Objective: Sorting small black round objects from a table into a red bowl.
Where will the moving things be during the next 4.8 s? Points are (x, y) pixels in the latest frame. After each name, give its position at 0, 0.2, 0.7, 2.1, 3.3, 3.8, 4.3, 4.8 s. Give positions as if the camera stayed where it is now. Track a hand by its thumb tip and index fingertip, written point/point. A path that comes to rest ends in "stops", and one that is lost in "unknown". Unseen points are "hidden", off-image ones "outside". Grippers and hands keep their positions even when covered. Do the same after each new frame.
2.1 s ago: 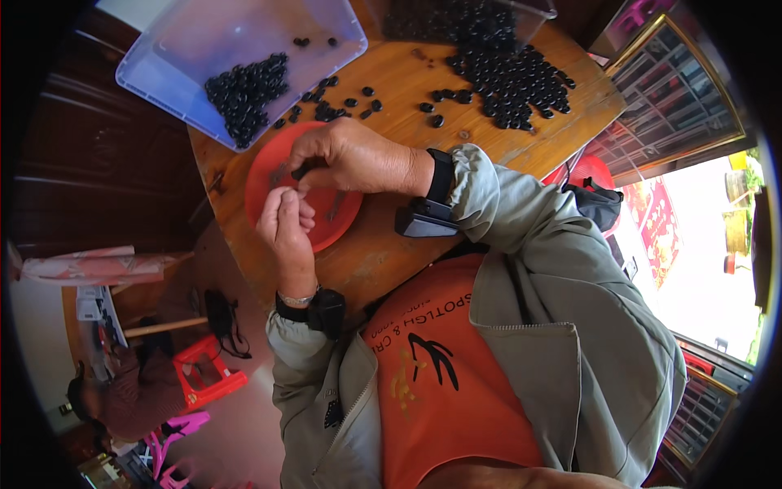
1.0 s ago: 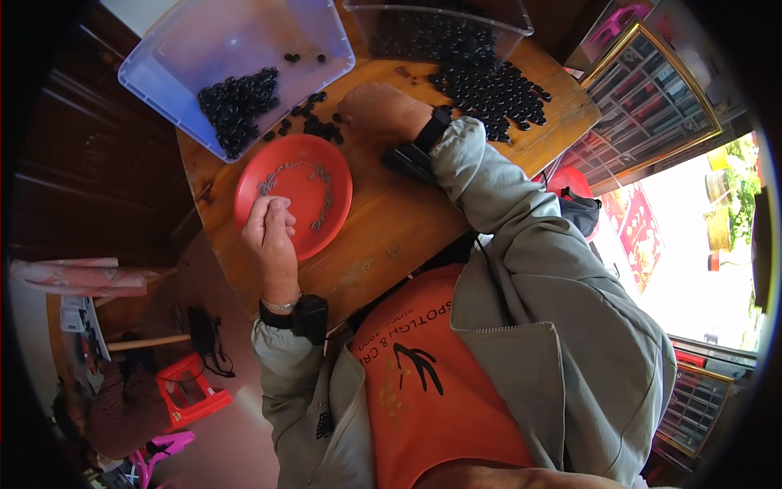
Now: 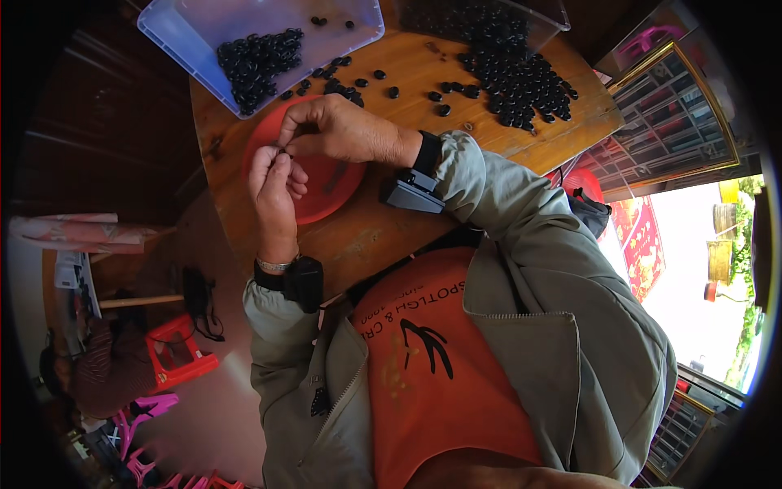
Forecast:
small black plastic insert: (280, 150) (283, 150) (263, 155) (298, 156) (290, 154) (297, 156) stops
left hand: (283, 154)/(292, 159) (286, 154)/(296, 160) (260, 155)/(271, 160) (295, 156)/(303, 160) (289, 156)/(299, 158) (296, 160)/(301, 160) (296, 159)/(302, 164) (298, 161)/(304, 166)
right hand: (292, 152)/(289, 146) (292, 152)/(290, 146) (330, 180)/(321, 175) (310, 154)/(300, 147) (307, 135)/(302, 136) (300, 145)/(298, 149) (303, 149)/(302, 146) (307, 151)/(305, 146)

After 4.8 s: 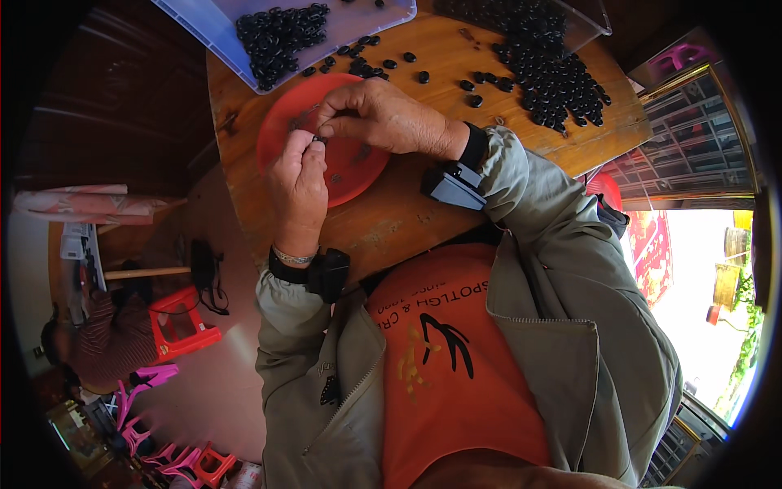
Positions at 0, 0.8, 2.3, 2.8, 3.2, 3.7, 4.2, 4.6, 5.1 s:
black oval plastic shell: hidden hidden (334, 103) (322, 126) (319, 117) (318, 123) (317, 130) stops
right hand: (328, 132)/(326, 127) (335, 116)/(335, 108) (345, 106)/(329, 100) (332, 130)/(314, 123) (330, 122)/(315, 115) unknown

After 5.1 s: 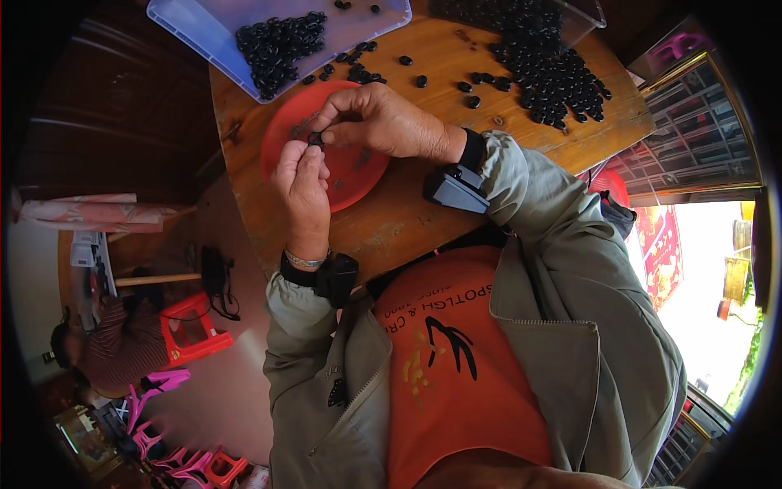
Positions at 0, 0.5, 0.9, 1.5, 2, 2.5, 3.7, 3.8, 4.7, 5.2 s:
left hand: (314, 147)/(321, 157) (312, 146)/(326, 152) (317, 143)/(332, 152) (315, 141)/(332, 154) (313, 144)/(331, 158) (277, 141)/(294, 142) (301, 139)/(312, 141) (310, 140)/(319, 144) (309, 146)/(317, 155) (312, 146)/(320, 156)
right hand: (328, 140)/(319, 134) (328, 154)/(327, 136) (337, 159)/(321, 140) (337, 157)/(332, 143) (337, 159)/(317, 141) outside (333, 131)/(333, 124) (328, 135)/(328, 127) (355, 60)/(353, 56) (365, 56)/(359, 53)

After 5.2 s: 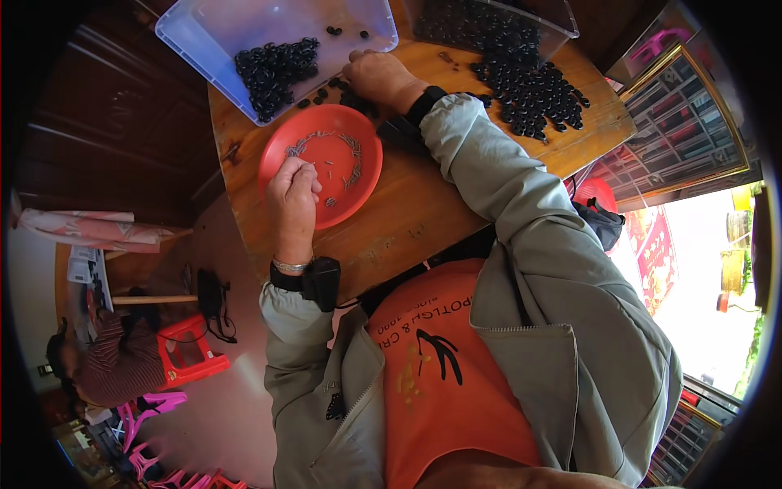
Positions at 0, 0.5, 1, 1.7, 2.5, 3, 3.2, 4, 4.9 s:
small black plastic insert: hidden hidden hidden (291, 155) (285, 161) (306, 165) (311, 164) (320, 168) (264, 167)
tiny metal spring: hidden hidden hidden hidden hidden hidden (316, 158) hidden (263, 159)
left hand: (308, 166)/(315, 176) (307, 162)/(315, 168) (302, 161)/(311, 164) (290, 159)/(301, 164) (286, 163)/(294, 167) (306, 167)/(312, 173) (311, 167)/(316, 173) (320, 169)/(324, 174) (262, 168)/(274, 172)
right hand: (355, 80)/(351, 78) (379, 84)/(376, 79) (373, 91)/(368, 85) (313, 153)/(307, 149) (327, 159)/(322, 154) (325, 152)/(316, 151) (324, 156)/(315, 155) (329, 163)/(319, 159) (377, 83)/(374, 80)

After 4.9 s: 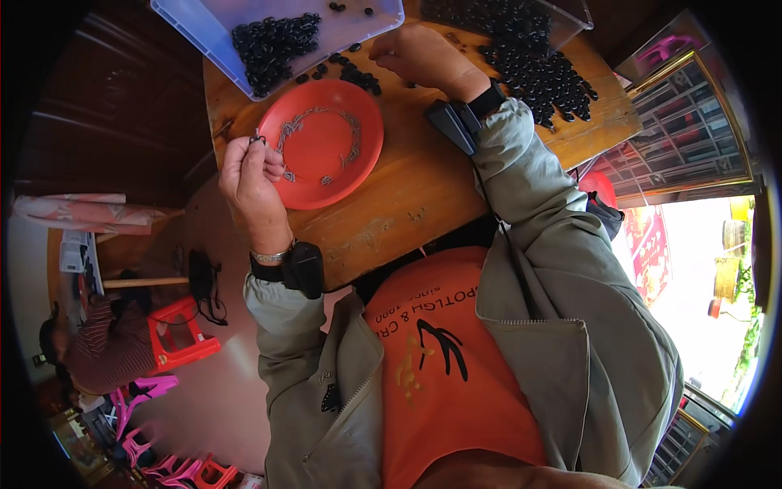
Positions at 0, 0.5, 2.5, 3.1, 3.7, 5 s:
small black plastic insert: (258, 141) (268, 138) (286, 139) (301, 141) stops
tiny metal spring: (257, 132) (269, 130) (288, 131) (305, 132) stops
black oval plastic shell: hidden hidden (336, 79) (311, 120) stops
left hand: (255, 141)/(267, 146) (267, 140)/(278, 145) (283, 140)/(294, 148) (302, 141)/(306, 153) (300, 141)/(305, 155) (301, 144)/(307, 159)
right hand: (381, 59)/(377, 56) (377, 84)/(371, 80) (347, 79)/(343, 78) (321, 111)/(313, 112) (316, 118)/(304, 117) (316, 118)/(309, 121)

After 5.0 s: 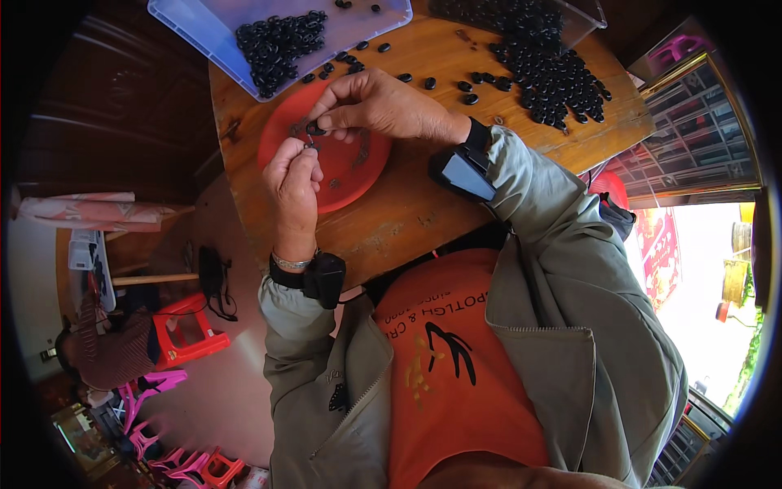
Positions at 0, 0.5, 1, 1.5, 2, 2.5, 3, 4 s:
right hand: (322, 123)/(315, 126) (322, 124)/(314, 128) (324, 128)/(314, 128) (323, 131)/(312, 132) (327, 142)/(310, 133) (325, 154)/(306, 137) (326, 144)/(308, 136) (321, 140)/(307, 132)

